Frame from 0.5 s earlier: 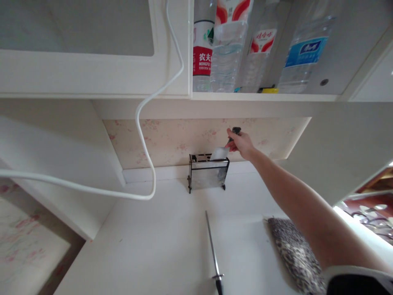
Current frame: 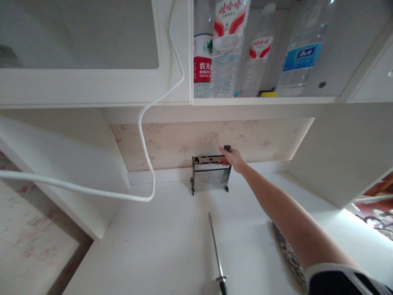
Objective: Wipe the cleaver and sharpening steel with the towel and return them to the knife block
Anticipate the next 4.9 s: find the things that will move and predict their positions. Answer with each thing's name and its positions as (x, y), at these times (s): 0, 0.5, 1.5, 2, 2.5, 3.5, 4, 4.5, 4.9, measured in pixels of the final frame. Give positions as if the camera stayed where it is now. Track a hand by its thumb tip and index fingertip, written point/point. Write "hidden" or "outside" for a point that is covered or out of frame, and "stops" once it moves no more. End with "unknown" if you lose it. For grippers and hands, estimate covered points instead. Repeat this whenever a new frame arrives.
sharpening steel with black handle: (219, 264) (220, 268) (200, 148) (203, 136) (211, 137) (264, 151) stops
black and steel knife block: (211, 173) (211, 173) (211, 173) (211, 173) (211, 173) (226, 173) (233, 173) (258, 170) (257, 171)
right hand: (219, 147)/(220, 152) (233, 168)/(235, 166) (260, 247)/(254, 250) (261, 245)/(256, 250) (260, 244)/(255, 249) (259, 242)/(254, 248) unknown

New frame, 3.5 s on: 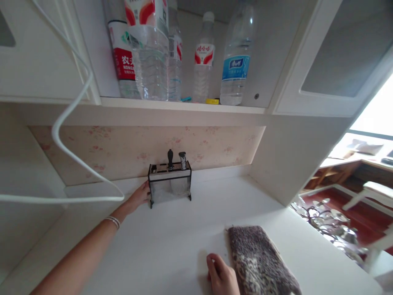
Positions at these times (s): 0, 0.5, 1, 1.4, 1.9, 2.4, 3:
black and steel knife block: (186, 181) (194, 180) (218, 176) stops

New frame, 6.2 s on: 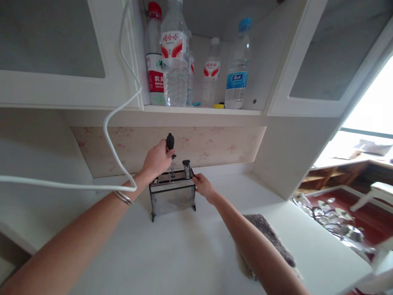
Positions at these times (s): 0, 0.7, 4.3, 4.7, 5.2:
steel cleaver with dark handle: (187, 171) (187, 171) (129, 161) (82, 266) (97, 282)
sharpening steel with black handle: (172, 156) (155, 164) hidden outside outside
black and steel knife block: (173, 193) (173, 193) (132, 190) stops
left hand: (172, 150)/(170, 149) (152, 169)/(152, 160) unknown
right hand: (191, 177)/(191, 178) (192, 178)/(192, 173) (134, 160)/(135, 150) (110, 277)/(65, 290) outside

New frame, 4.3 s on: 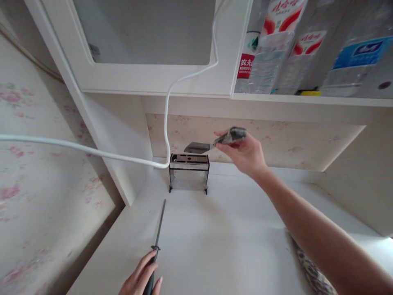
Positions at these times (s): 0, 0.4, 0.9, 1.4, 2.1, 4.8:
steel cleaver with dark handle: (208, 147) (184, 224) (174, 238) (170, 237) (174, 237) (174, 237)
folded gray patterned towel: (311, 269) (311, 269) (311, 269) (311, 269) (334, 271) (205, 254)
right hand: (218, 147)/(219, 137) (199, 242)/(181, 239) (169, 278)/(166, 276) (173, 281)/(167, 277) (321, 252)/(327, 249) (242, 275)/(245, 294)

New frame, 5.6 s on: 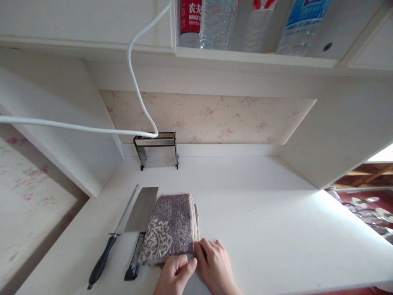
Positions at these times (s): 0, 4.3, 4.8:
black and steel knife block: (157, 152) (177, 152) (206, 152)
right hand: (197, 243)/(199, 257) (193, 150)/(197, 151) (224, 152)/(225, 153)

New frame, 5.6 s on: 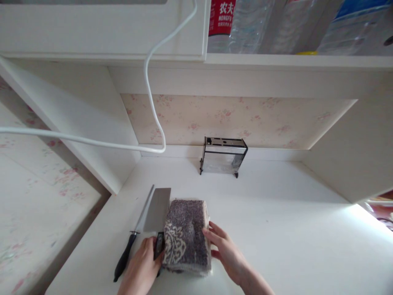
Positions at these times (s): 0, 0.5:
folded gray patterned towel: (187, 235) (210, 227)
left hand: (158, 249)/(158, 243) (165, 240)/(165, 245)
right hand: (205, 227)/(202, 222) (220, 233)/(215, 220)

